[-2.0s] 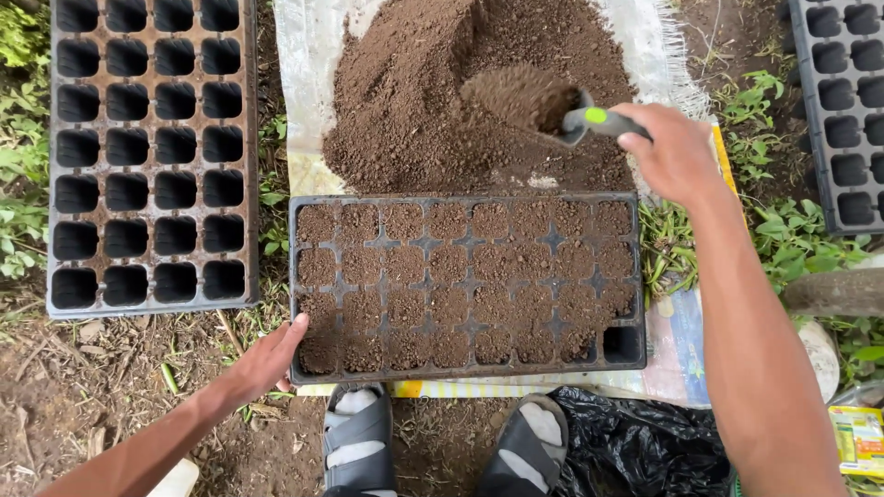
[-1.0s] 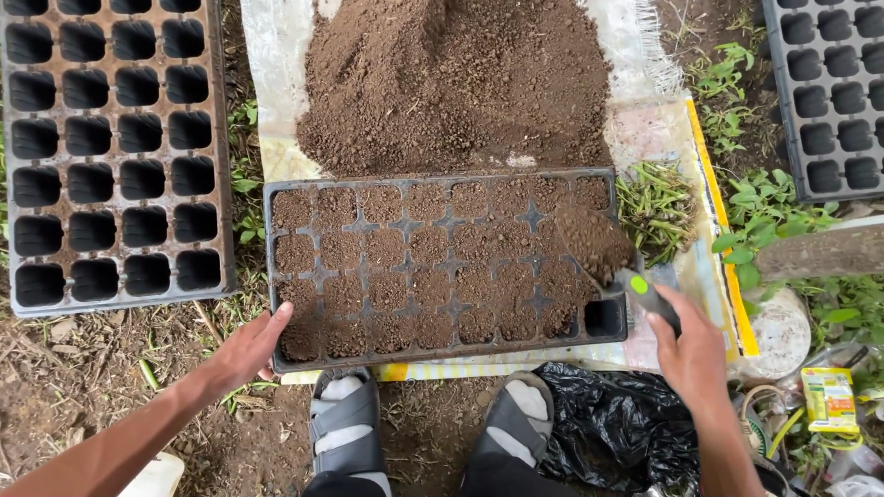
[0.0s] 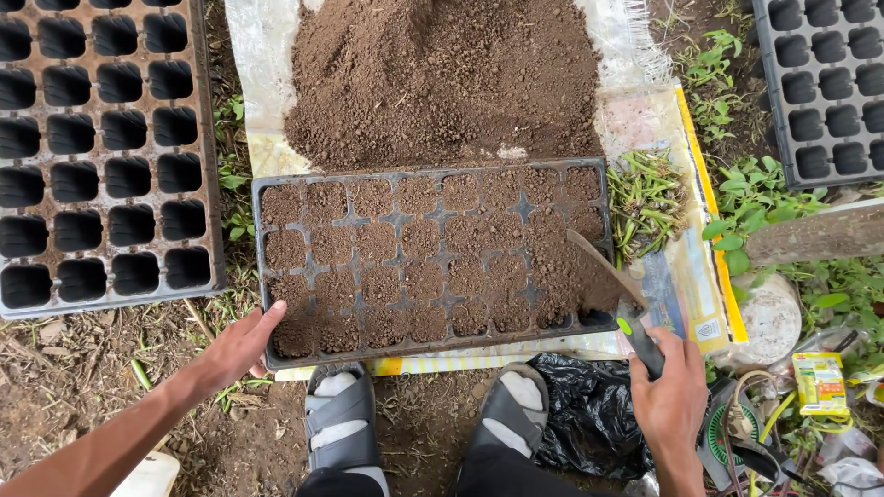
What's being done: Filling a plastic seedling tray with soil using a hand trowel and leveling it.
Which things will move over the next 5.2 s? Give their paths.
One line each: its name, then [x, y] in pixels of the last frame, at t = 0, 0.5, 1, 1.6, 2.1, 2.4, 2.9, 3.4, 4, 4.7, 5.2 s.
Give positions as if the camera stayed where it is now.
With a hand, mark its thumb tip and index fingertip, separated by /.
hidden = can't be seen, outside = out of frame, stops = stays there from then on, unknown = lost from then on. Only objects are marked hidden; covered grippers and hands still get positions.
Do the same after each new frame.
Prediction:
hand trowel with grey and green handle: [622, 304] [625, 291] [620, 317] [617, 329] [620, 321] [627, 310] [606, 308] [562, 318] [557, 323] [544, 336] [606, 346]
right hand: [635, 360]/[649, 331] [624, 345]/[648, 314] [628, 371]/[644, 335] [608, 383]/[628, 352] [614, 374]/[632, 345] [623, 365]/[647, 332] [595, 366]/[596, 346] [565, 357]/[546, 334] [549, 355]/[534, 355] [544, 368]/[521, 361] [624, 377]/[600, 371]

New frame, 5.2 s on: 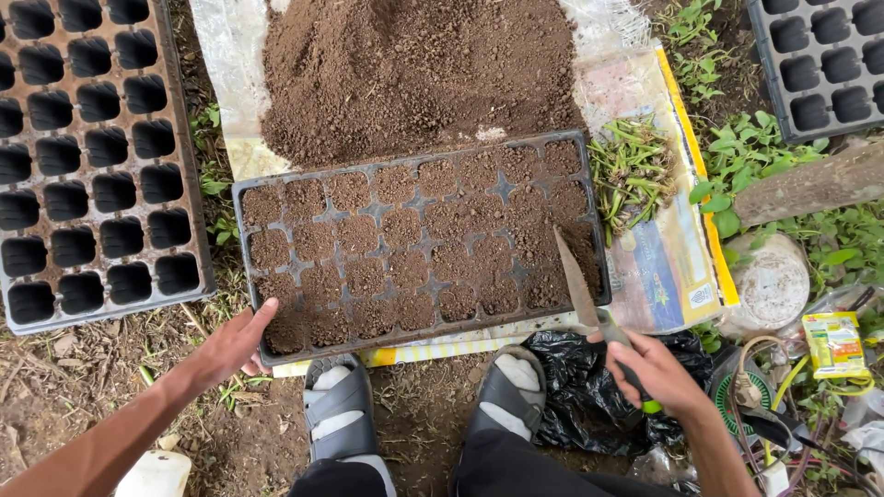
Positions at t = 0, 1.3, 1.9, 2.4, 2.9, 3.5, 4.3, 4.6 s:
hand trowel with grey and green handle: [593, 316] [600, 278] [618, 265] [566, 285] [559, 249] [575, 279] [486, 241] [439, 229]
left hand: [272, 302]/[261, 308] [269, 301]/[261, 311] [269, 300]/[257, 306] [271, 300]/[265, 306] [273, 291]/[266, 323] [269, 297]/[261, 308] [265, 298]/[260, 327] [263, 299]/[258, 325]
right hand: [612, 346]/[588, 343] [599, 329]/[614, 309] [607, 317]/[629, 293] [560, 342]/[573, 313] [556, 305]/[569, 278] [582, 336]/[596, 300] [514, 282]/[513, 248] [485, 249]/[470, 229]

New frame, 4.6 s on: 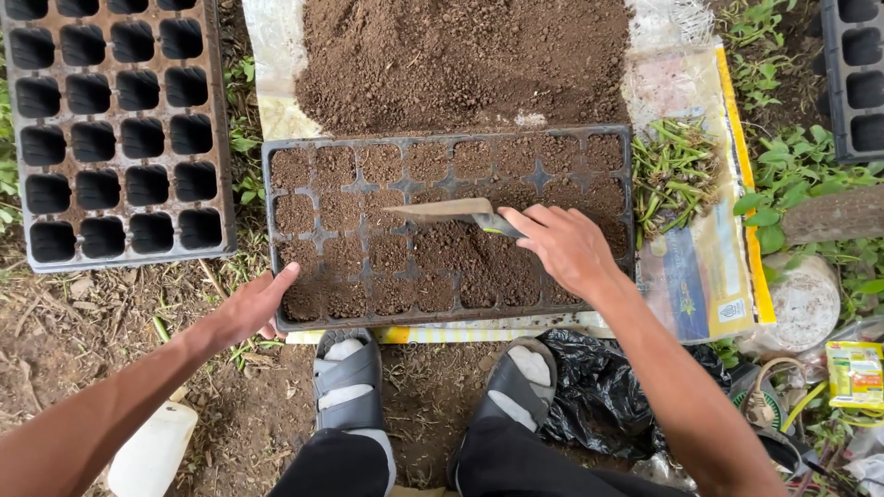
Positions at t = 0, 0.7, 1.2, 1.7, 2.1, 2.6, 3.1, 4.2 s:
hand trowel with grey and green handle: [474, 213] [538, 282] [511, 291] [531, 305] [567, 304] [482, 281] [512, 268] [444, 279]
left hand: [286, 263]/[277, 290] [292, 258]/[287, 291] [297, 257]/[283, 285] [292, 266]/[284, 279] [286, 265]/[276, 275] [282, 263]/[279, 272] [289, 259]/[279, 289] [287, 276]/[283, 296]
right hand: [519, 239]/[506, 216] [587, 313]/[570, 287] [541, 336]/[537, 305] [561, 363]/[564, 323] [564, 372]/[589, 339] [496, 346]/[504, 312] [532, 326]/[536, 295] [467, 334]/[473, 300]

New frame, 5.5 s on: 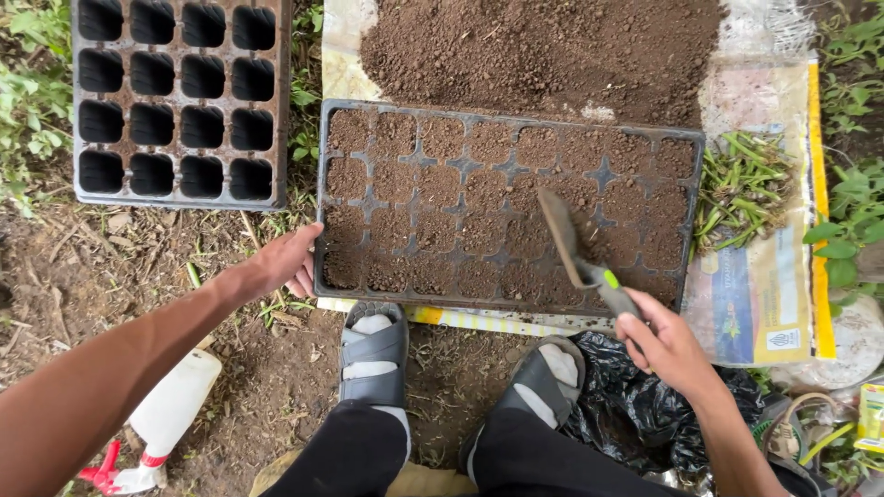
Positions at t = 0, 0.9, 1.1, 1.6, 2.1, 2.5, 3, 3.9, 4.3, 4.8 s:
hand trowel with grey and green handle: [587, 269] [641, 210] [654, 144] [602, 142] [670, 94] [701, 98] [640, 143] [658, 83] [635, 63] [678, 88]
left hand: [312, 226]/[315, 258] [321, 214]/[322, 244] [321, 212]/[328, 248] [316, 214]/[320, 269] [321, 214]/[325, 263] [317, 215]/[319, 237] [329, 221]/[320, 232] [333, 248]/[302, 256] [328, 250]/[298, 264] [332, 248]/[299, 240]
right hand: [627, 316]/[614, 288] [686, 243]/[673, 218] [693, 189]/[688, 207] [642, 179]/[621, 172] [680, 158]/[668, 132] [695, 167]/[711, 133] [668, 198]/[672, 178] [716, 123]/[711, 129] [675, 113]/[673, 117] [726, 160]/[724, 136]

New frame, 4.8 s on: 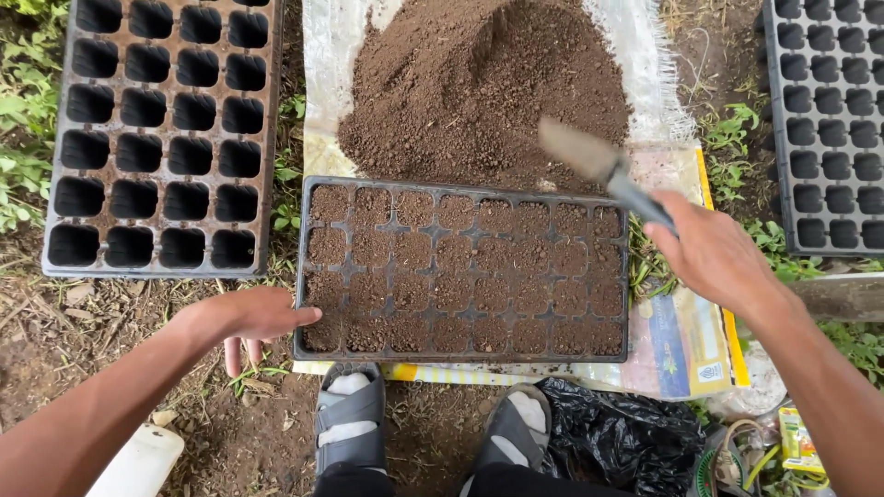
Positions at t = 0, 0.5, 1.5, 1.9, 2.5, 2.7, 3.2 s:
hand trowel with grey and green handle: [610, 174] [597, 204] [454, 192] [459, 193] [451, 189] [466, 177] [460, 168]
left hand: [325, 313]/[287, 306] [316, 324]/[276, 322] [325, 312]/[286, 341] [323, 306]/[290, 315] [295, 290]/[288, 303] [282, 224]/[277, 248] [185, 264]/[178, 248]
right hand: [652, 230]/[649, 211] [649, 235]/[637, 215] [512, 216]/[498, 198] [519, 221]/[502, 201] [512, 230]/[502, 198] [520, 222]/[513, 192] [513, 208]/[506, 182]

